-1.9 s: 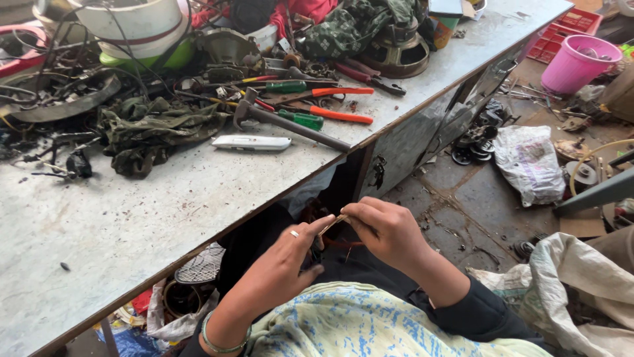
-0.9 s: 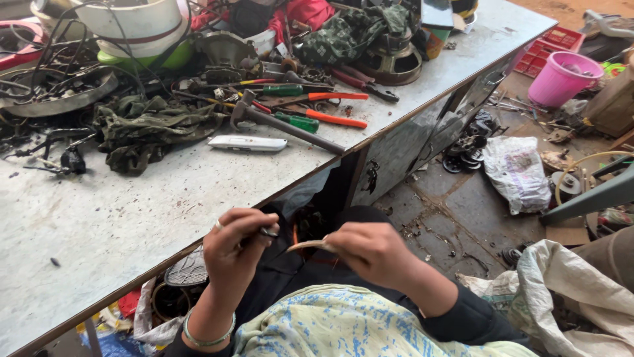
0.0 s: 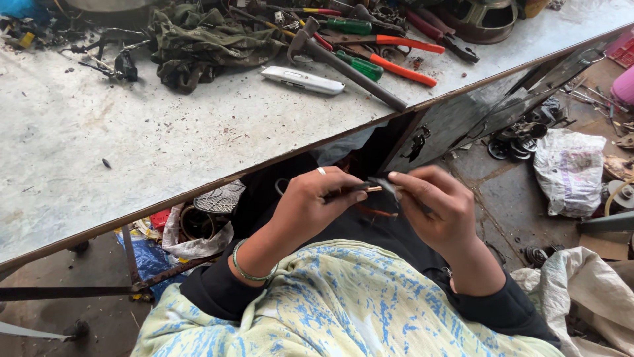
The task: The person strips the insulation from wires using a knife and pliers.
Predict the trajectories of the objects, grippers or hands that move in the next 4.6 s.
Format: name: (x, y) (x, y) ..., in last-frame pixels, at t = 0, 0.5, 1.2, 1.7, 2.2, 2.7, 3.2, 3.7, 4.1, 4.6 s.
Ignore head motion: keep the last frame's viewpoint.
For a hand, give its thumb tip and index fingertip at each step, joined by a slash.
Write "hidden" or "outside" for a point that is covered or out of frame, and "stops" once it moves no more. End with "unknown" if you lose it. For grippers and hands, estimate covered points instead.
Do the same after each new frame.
copper wire with peeling insulation: (374, 189) (374, 190) (372, 199) (379, 198) (369, 196) (368, 198) (345, 196) (310, 202) (274, 215) (256, 219)
left hand: (362, 198)/(361, 187) (352, 193)/(360, 180) (365, 200)/(366, 189) (365, 211)/(369, 196) (367, 206)/(367, 186) (360, 210)/(366, 191) (333, 200)/(334, 196) (305, 212)/(307, 196) (265, 219)/(264, 210) (246, 218)/(252, 215)
right hand: (401, 190)/(395, 175) (390, 187)/(388, 194) (376, 212)/(388, 208) (384, 202)/(386, 195) (375, 204)/(380, 198) (379, 202)/(376, 195) (358, 208)/(353, 193) (317, 205)/(318, 195) (280, 219)/(280, 211) (265, 225)/(261, 214)

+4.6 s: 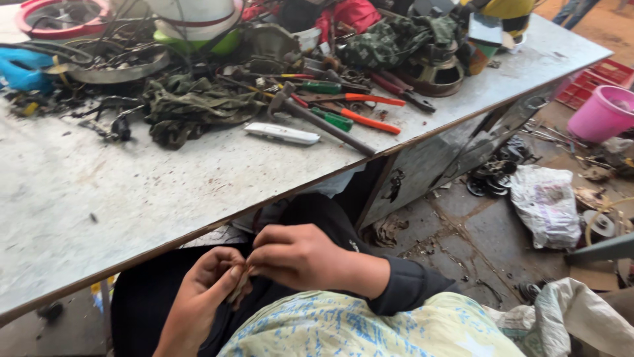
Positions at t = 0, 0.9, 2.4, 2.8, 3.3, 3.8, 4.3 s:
copper wire with peeling insulation: (246, 269) (242, 266) (240, 251) (244, 263) (246, 269) (248, 288) (249, 247)
left hand: (236, 269)/(242, 266) (218, 242)/(223, 242) (240, 256)/(229, 242) (236, 260)/(232, 252) (239, 258)/(256, 270) (256, 253)/(265, 247) (257, 269)/(241, 259)
right hand: (255, 274)/(251, 262) (261, 264)/(252, 257) (259, 254)/(248, 245) (256, 266)/(251, 256) (258, 272)/(254, 264) (262, 287)/(244, 287) (263, 239)/(257, 241)

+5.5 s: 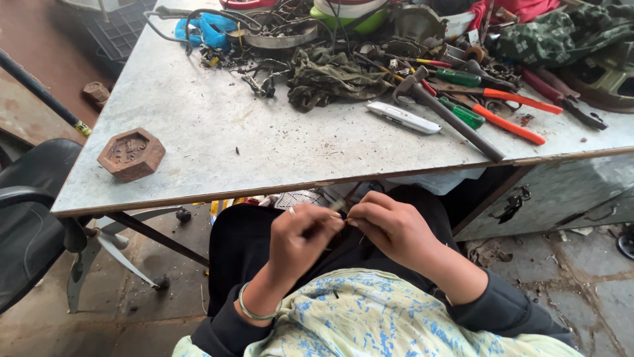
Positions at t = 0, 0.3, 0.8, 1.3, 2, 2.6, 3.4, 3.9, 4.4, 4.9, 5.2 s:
copper wire with peeling insulation: (344, 218) (345, 226) (347, 216) (347, 208) (341, 217) (339, 232) (336, 225) (348, 212) (346, 208) (342, 218) (343, 216)
left hand: (340, 223)/(333, 216) (337, 223)/(342, 219) (347, 236)/(350, 215) (339, 212)/(335, 203) (334, 215)/(335, 207) (306, 213)/(308, 209) (331, 225)/(336, 214) (337, 222)/(341, 199) (339, 218)/(343, 198) (330, 212)/(319, 187) (336, 216)/(314, 187)
right hand: (355, 224)/(352, 217) (356, 224)/(352, 216) (360, 205)/(353, 198) (361, 207)/(355, 199) (349, 219)/(346, 214) (352, 233)/(347, 222) (349, 235)/(346, 227) (363, 207)/(360, 201) (359, 202)/(359, 197) (358, 215)/(354, 207) (357, 210)/(353, 204)

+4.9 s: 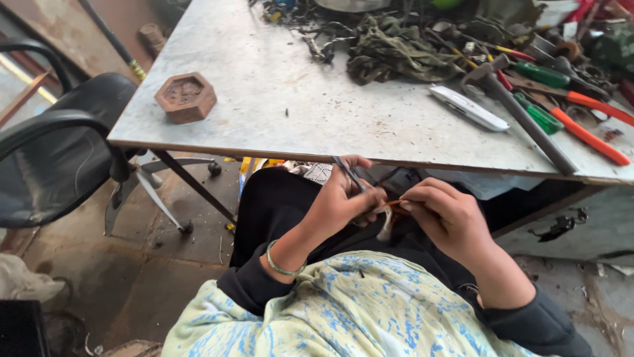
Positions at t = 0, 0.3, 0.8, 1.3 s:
left hand: (379, 196)/(369, 168) (386, 202)/(371, 168) (385, 214)/(393, 215) (384, 244)/(379, 220)

